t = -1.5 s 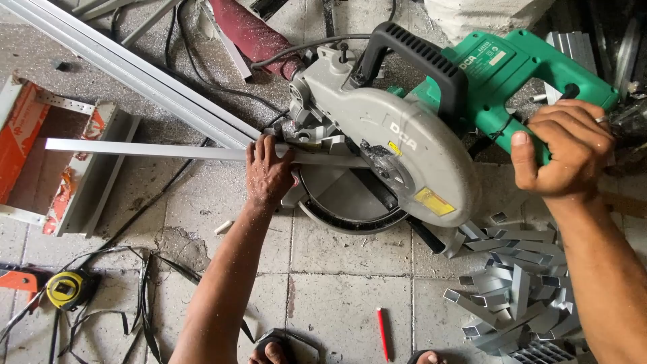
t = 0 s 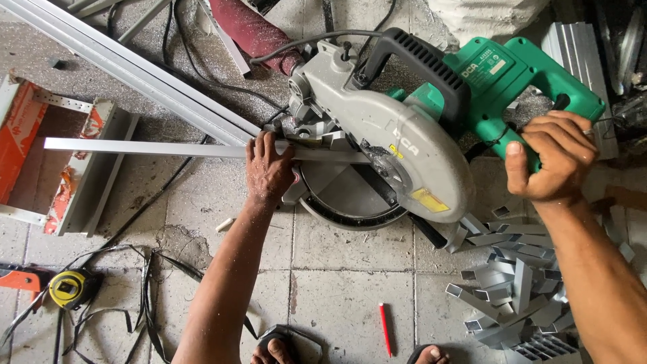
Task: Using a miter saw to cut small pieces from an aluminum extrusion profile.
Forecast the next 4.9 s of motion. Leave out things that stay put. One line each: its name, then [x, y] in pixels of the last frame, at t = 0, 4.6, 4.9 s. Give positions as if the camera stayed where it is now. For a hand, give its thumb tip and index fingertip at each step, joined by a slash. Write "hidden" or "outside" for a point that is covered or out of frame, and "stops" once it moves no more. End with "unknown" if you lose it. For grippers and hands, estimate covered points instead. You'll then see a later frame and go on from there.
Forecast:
silver aluminum square tube: [207, 151] [237, 153] [235, 154]
left hand: [286, 169]/[292, 148] [299, 167]/[308, 150] [307, 168]/[300, 159]

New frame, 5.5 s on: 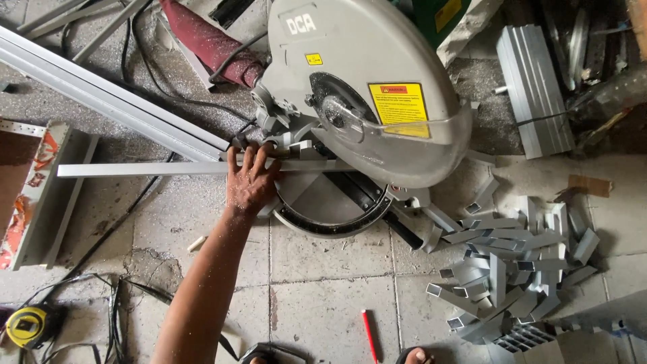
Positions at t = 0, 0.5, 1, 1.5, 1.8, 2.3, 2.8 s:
green and gray miter saw head: hidden [377, 91] [387, 114] [390, 119] [391, 121] [393, 126] [396, 129]
left hand: [279, 174]/[272, 170] [273, 184]/[282, 161] [271, 177]/[283, 157] [273, 175]/[283, 159] stops

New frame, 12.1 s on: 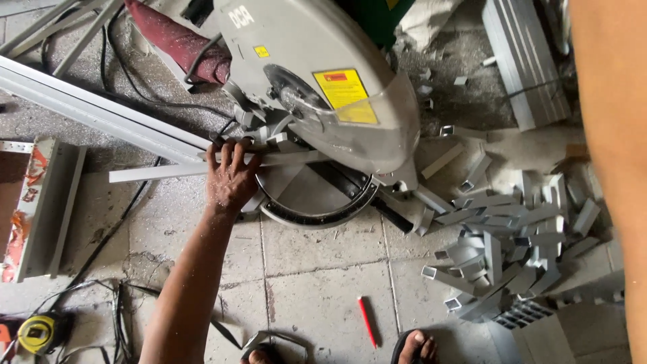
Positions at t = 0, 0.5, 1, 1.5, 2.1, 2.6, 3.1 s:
green and gray miter saw head: hidden hidden [349, 97] [350, 107] [351, 115] [352, 121] [352, 123]
left hand: [257, 168]/[254, 166] [247, 176]/[259, 161] stops

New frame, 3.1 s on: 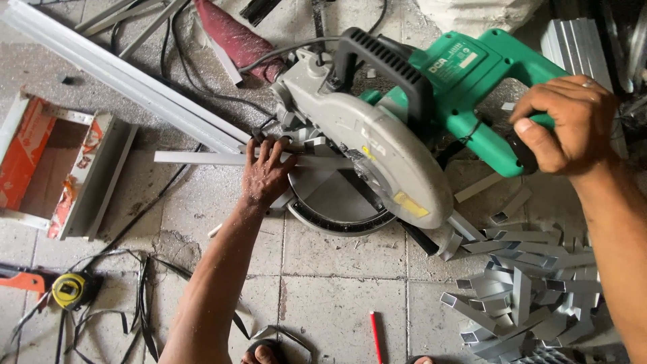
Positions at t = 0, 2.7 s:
left hand: [284, 167]/[294, 159] [279, 185]/[292, 168]

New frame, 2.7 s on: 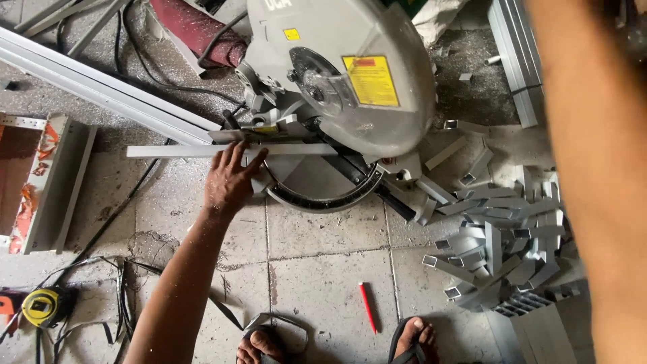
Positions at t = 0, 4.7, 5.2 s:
silver aluminum square tube: [231, 151] [259, 143] [258, 149]
left hand: [254, 174]/[266, 154] [275, 154]/[268, 137] [267, 156]/[277, 128]

